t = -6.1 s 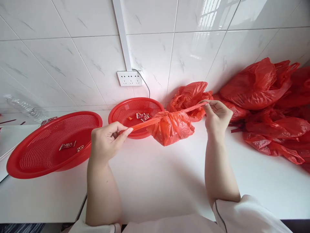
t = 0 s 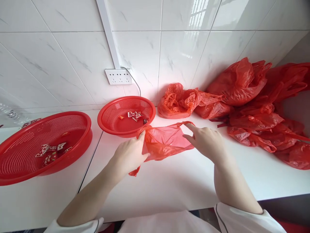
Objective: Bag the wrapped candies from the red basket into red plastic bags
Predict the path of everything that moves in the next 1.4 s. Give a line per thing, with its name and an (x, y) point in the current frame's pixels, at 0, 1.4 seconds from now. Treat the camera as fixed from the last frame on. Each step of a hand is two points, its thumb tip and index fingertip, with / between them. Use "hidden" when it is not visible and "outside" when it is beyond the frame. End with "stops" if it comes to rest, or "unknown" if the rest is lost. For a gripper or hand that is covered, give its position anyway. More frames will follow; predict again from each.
empty red plastic bag: (165, 141) (145, 165)
left hand: (145, 151)/(145, 130) (124, 172)/(135, 155)
right hand: (188, 134)/(187, 124) (162, 153)/(162, 156)

